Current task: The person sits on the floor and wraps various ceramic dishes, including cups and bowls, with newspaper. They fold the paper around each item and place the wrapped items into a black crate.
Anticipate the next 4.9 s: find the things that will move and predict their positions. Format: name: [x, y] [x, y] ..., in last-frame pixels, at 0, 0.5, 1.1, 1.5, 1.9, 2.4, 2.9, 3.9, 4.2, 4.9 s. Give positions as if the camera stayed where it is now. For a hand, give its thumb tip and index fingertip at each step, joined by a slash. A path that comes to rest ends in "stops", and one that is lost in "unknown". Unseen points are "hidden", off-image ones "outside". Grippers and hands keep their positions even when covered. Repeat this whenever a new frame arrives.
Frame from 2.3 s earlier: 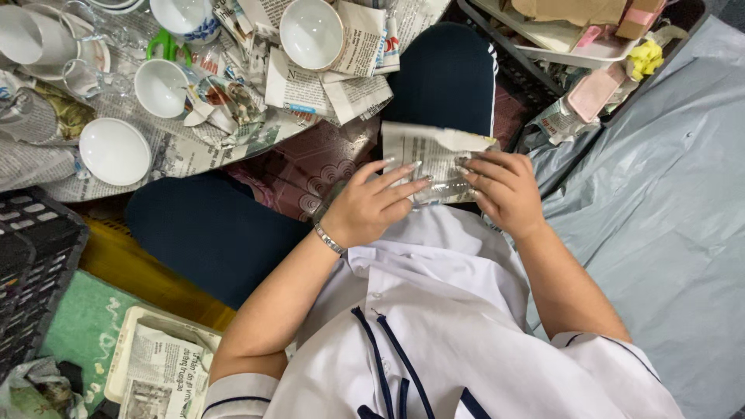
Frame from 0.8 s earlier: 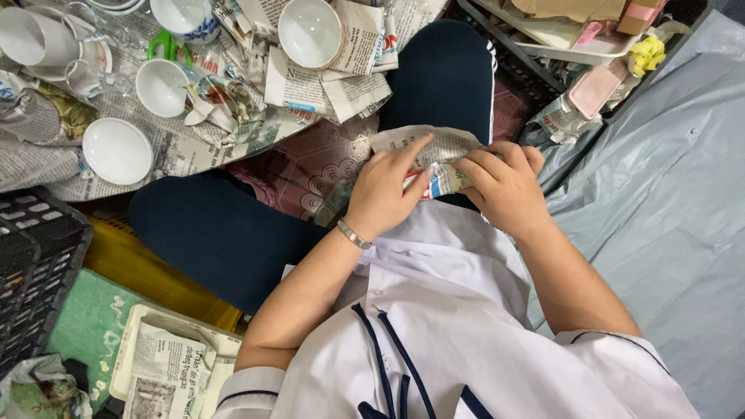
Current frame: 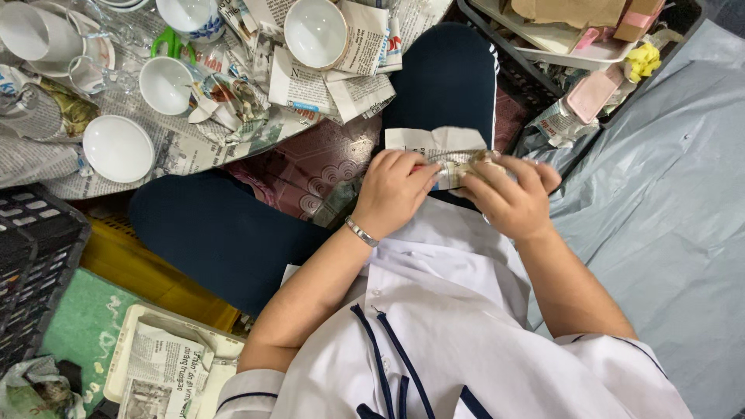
small glass wrapped in newspaper: [442, 161] [440, 159] [448, 142] [428, 138] [357, 170] [336, 242] [367, 237] [358, 233] [356, 223] [352, 200]
left hand: [434, 180]/[439, 166] [440, 188]/[440, 160] [433, 152]/[433, 127] [404, 180]/[393, 159] [381, 189]/[316, 148] [371, 248]/[357, 229] [381, 265]/[369, 238] [383, 230]/[370, 218] [378, 222]/[360, 206] [362, 200]/[345, 197]
right hand: [459, 188]/[467, 174] [459, 177]/[464, 153] [462, 163]/[472, 127] [456, 148]/[466, 114] [381, 190]/[399, 162] [369, 236]/[367, 206] [390, 219]/[383, 210] [353, 232]/[346, 214] [362, 250]/[350, 211] [346, 223]/[358, 206]

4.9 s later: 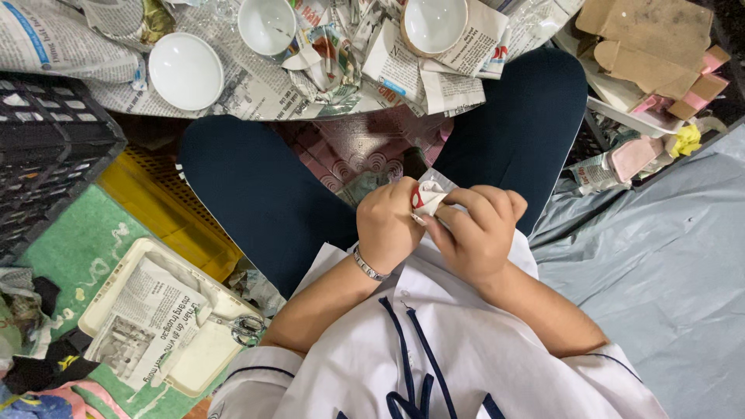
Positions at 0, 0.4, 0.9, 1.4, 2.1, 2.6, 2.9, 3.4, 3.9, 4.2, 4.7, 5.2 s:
small glass wrapped in newspaper: [427, 200] [423, 198] [431, 207] [427, 192] [425, 186] [421, 190] [425, 188] [423, 168] [412, 214] [425, 192] [412, 176] [290, 148]
left hand: [430, 202]/[418, 195] [426, 197]/[414, 197] [441, 209]/[431, 207] [435, 199]/[428, 196] [441, 198]/[430, 183] [445, 206]/[436, 193] [444, 204]/[436, 188] [423, 176]/[410, 163] [428, 246]/[433, 235] [434, 213]/[431, 175] [422, 201]/[397, 157] [238, 133]/[266, 124]
right hand: [419, 221]/[440, 208] [419, 215]/[430, 204] [420, 220]/[437, 216] [429, 197]/[429, 166] [425, 149]/[434, 160] [421, 148]/[430, 159] [420, 145]/[431, 158] [417, 124]/[431, 135] [419, 224]/[419, 204] [430, 176]/[444, 177] [424, 139]/[431, 160] [297, 164]/[294, 118]

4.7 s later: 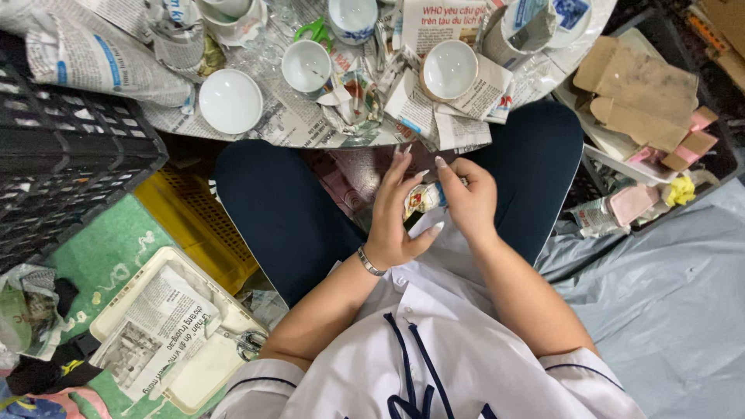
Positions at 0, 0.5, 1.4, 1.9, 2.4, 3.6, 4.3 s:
small glass wrapped in newspaper: [427, 197] [319, 163] [243, 144] [128, 52] outside outside outside
left hand: [436, 219]/[417, 177] [273, 147]/[297, 141] [194, 163]/[208, 135] [120, 108]/[83, 62] [123, 89]/[140, 62] [137, 84]/[167, 72] [342, 166]/[340, 170]
right hand: [439, 164]/[444, 184] [325, 178]/[327, 137] [241, 152]/[236, 119] [136, 56]/[123, 13] outside [208, 42]/outside [541, 111]/[556, 100]

